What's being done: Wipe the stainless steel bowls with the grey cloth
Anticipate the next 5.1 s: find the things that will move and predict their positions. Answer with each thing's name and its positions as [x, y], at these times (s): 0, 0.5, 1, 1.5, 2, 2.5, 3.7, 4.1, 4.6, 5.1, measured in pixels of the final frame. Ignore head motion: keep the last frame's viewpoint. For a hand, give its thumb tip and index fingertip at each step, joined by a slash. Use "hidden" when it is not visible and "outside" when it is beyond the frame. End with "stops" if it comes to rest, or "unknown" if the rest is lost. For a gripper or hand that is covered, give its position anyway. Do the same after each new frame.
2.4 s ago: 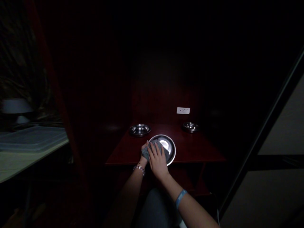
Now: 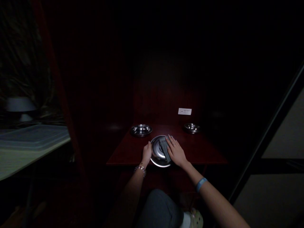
grey cloth: [165, 148] [153, 152] [165, 163] [163, 146] [166, 162] [159, 155] [161, 153] [165, 158] [171, 154] [162, 164]
right hand: [168, 148]/[166, 138] [151, 156]/[147, 146] [171, 171]/[161, 167] [163, 149]/[161, 139] [170, 167]/[162, 158] [160, 157]/[155, 146] [161, 153]/[158, 144] [169, 157]/[162, 149] [175, 152]/[169, 144] [165, 162]/[159, 153]

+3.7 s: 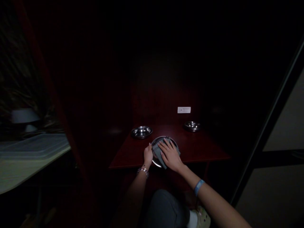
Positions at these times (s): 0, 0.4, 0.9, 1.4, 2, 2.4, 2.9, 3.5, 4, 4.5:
grey cloth: [162, 153] [166, 158] [172, 153] [163, 163] [164, 164] [161, 158] [161, 163] [168, 154] [163, 162] [155, 153]
right hand: [162, 153]/[158, 145] [170, 156]/[162, 149] [175, 151]/[170, 143] [166, 162]/[160, 153] [167, 165]/[160, 155] [165, 157]/[160, 146] [164, 162]/[159, 151] [170, 154]/[171, 143] [162, 169]/[163, 153] [154, 157]/[152, 147]

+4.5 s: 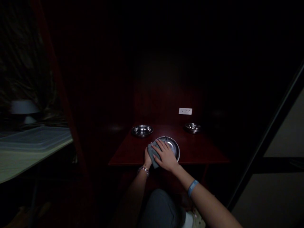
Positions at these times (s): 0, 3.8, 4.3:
grey cloth: [156, 153] [165, 153] [165, 146]
right hand: [154, 157]/[152, 146] [156, 161]/[154, 149] [153, 147]/[153, 143]

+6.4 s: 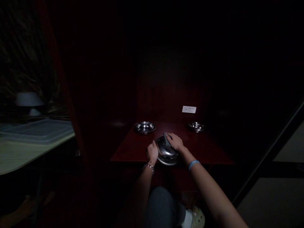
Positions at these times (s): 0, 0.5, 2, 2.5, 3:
large stainless steel bowl: [168, 150] hidden [173, 140] [169, 143] [169, 143]
grey cloth: [168, 140] [176, 154] [190, 138] [186, 141] [192, 139]
right hand: [167, 136]/[165, 134] [175, 154]/[175, 144] [186, 144]/[188, 134] [184, 144]/[185, 137] [196, 139]/[197, 135]

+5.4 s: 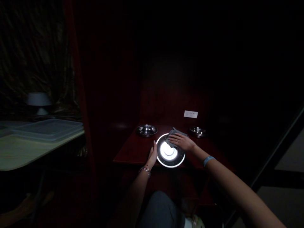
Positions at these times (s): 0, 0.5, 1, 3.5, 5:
grey cloth: [175, 137] [176, 158] [162, 156] [172, 135] [176, 159]
right hand: [175, 145]/[168, 142] [169, 163]/[168, 156] [157, 154]/[156, 149] [175, 142]/[170, 134] [179, 165]/[174, 157]

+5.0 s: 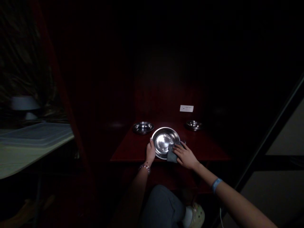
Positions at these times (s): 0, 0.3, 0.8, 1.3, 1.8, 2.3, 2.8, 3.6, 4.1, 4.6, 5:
grey cloth: [173, 153] [175, 144] [161, 157] [157, 150] [159, 141] [162, 155] [177, 148] [172, 132] [177, 151] [170, 148] [163, 144]
right hand: [177, 159]/[171, 152] [178, 152]/[172, 143] [158, 166]/[158, 151] [157, 153]/[156, 141] [156, 149]/[156, 136] [164, 162]/[157, 153] [180, 156]/[172, 154] [175, 139]/[167, 139] [176, 160]/[169, 154] unknown

